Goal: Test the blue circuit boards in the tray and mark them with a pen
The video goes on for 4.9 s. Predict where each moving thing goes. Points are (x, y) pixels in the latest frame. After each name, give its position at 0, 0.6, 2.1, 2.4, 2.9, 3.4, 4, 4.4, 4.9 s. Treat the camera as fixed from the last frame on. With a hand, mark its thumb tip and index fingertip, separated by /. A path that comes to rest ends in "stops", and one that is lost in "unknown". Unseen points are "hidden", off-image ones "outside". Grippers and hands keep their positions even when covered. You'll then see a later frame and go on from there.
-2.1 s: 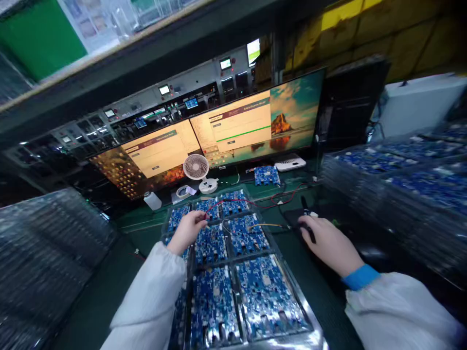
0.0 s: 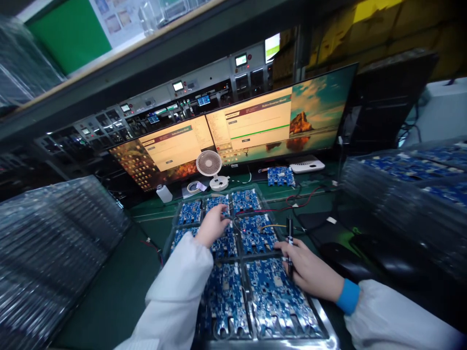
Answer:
black marker pen: (289, 245) (299, 247) (290, 231) stops
plastic tray of blue circuit boards: (225, 257) (224, 261) (220, 248) stops
red and black power cable: (152, 246) (152, 246) (151, 242) (152, 241) (158, 254) (162, 252) (154, 254) (115, 263) (120, 257)
gray test cable: (228, 220) (191, 264) (183, 253) (183, 253) (183, 253) (183, 253) (183, 253) (183, 253) (178, 255)
left hand: (228, 221)/(228, 207) (167, 271)/(165, 272) (171, 261)/(178, 262) (171, 259)/(177, 261) (174, 280)/(177, 282) (176, 279)/(178, 276) (162, 278)/(168, 274) (140, 279)/(140, 273) (162, 257)/(163, 254)
right hand: (288, 261)/(274, 250) (290, 260)/(293, 261) (275, 245)/(282, 239) stops

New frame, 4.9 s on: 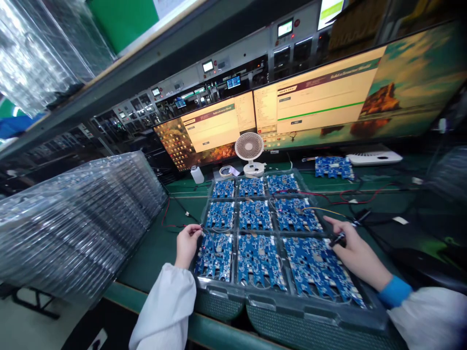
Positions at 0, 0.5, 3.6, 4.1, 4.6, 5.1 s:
black marker pen: (350, 228) (350, 229) outside outside outside outside
left hand: (201, 231)/(201, 228) (201, 232)/(193, 237) unknown
right hand: (329, 240)/(338, 235) (329, 239)/(337, 235) outside/(454, 259) outside outside outside

